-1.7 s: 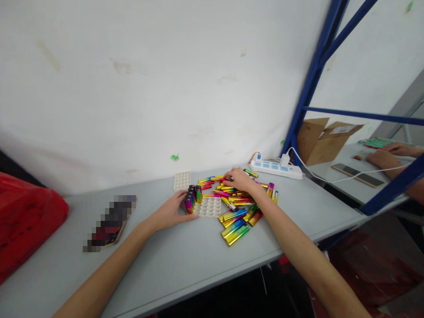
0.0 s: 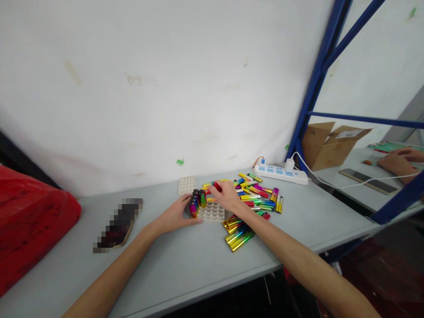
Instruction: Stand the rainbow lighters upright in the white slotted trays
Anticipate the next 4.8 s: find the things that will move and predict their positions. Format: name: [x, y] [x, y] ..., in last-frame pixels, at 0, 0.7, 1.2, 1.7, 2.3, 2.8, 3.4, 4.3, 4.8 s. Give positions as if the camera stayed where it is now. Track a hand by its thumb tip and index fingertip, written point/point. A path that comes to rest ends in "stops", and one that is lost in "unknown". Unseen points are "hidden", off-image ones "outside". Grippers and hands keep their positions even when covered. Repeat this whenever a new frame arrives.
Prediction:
red and gold lighter: [217, 187] [214, 190] [205, 202] [202, 201] stops
red and gold lighter: hidden hidden hidden hidden hidden [215, 190] [216, 186] [215, 180] [215, 191]
right hand: [208, 186]/[216, 195] [206, 188]/[208, 193] [201, 205]/[200, 203] [202, 196]/[201, 190] [217, 190]/[212, 187] [219, 191]/[219, 190] [221, 186]/[218, 182] [209, 182]/[208, 182] [206, 192]/[216, 198]

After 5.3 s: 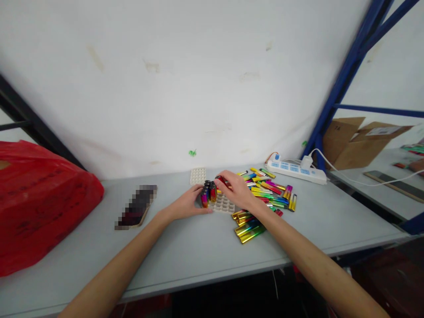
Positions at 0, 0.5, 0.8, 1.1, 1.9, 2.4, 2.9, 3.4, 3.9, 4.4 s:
red and gold lighter: [220, 184] [213, 196] stops
silver and gold lighter: hidden hidden hidden hidden hidden [257, 180] [236, 171] [232, 175] [229, 185] [219, 192]
right hand: [215, 181]/[216, 185] [209, 196]/[210, 191] [209, 198]/[213, 192] [213, 187]/[216, 183] [262, 194]/[261, 189] [254, 184]/[256, 185] [236, 174]/[242, 173] [225, 174]/[230, 181] [219, 185]/[231, 193] [214, 190]/[217, 195]

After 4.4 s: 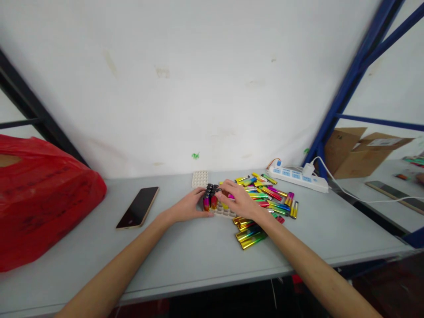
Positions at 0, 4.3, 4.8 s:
green and gold lighter: hidden [268, 173] [259, 169]
right hand: [217, 194]/[219, 199] [272, 175]/[268, 169] [257, 165]/[257, 163]

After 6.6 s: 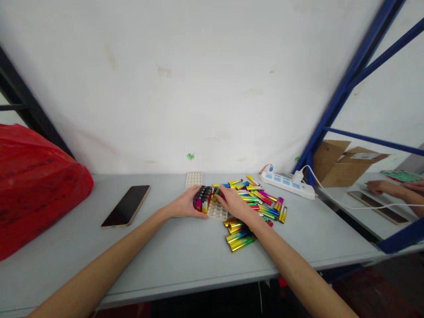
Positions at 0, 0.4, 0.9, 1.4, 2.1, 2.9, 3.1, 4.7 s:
white slotted tray: [213, 210] [212, 210] [197, 210] [206, 202] [211, 204] stops
green and gold lighter: [216, 195] [213, 196] [200, 195] [207, 189] [211, 191] [211, 191] [211, 189] hidden
red and gold lighter: hidden hidden [214, 193] [222, 181] [227, 190] [220, 191] [218, 191] [210, 193]
left hand: [207, 219]/[208, 194] [203, 221]/[206, 191] [186, 216]/[193, 192] [202, 211]/[199, 191] [206, 212]/[203, 193] stops
right hand: [214, 195]/[216, 196] [222, 189]/[216, 186] [219, 196]/[221, 197] [229, 181]/[228, 176] [218, 187]/[226, 197] [217, 188]/[221, 195] [216, 189]/[220, 195] [224, 189]/[224, 189]

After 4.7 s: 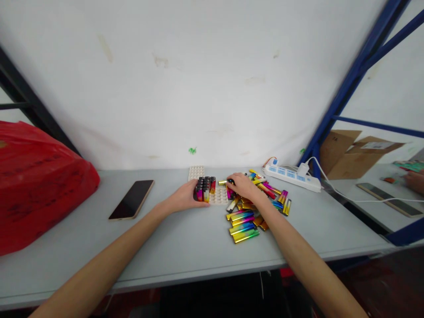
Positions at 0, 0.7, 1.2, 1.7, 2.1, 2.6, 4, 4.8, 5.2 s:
blue and gold lighter: [227, 183] [235, 171] [228, 176] [230, 182] [222, 182] [217, 188] [213, 187] stops
magenta and gold lighter: hidden hidden hidden hidden hidden hidden [231, 188] [233, 180] [228, 173]
right hand: [226, 183]/[227, 182] [232, 168]/[235, 172] [222, 174]/[224, 182] [222, 180]/[229, 190] [218, 181]/[220, 187] [214, 187]/[217, 190] [226, 194]/[228, 187] [231, 175]/[232, 172] [230, 176]/[233, 172]

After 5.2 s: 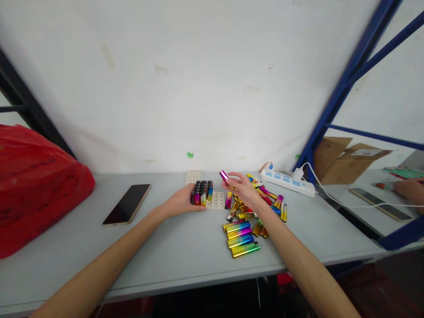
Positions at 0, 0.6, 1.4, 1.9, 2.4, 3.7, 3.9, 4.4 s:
magenta and gold lighter: [225, 178] [223, 188] [223, 185] [211, 194] stops
right hand: [227, 180]/[230, 177] [214, 188]/[223, 196] [218, 184]/[221, 191] [210, 197]/[212, 196] [208, 200]/[215, 202] [222, 180]/[221, 185] [218, 182]/[225, 193] [218, 183]/[222, 191]

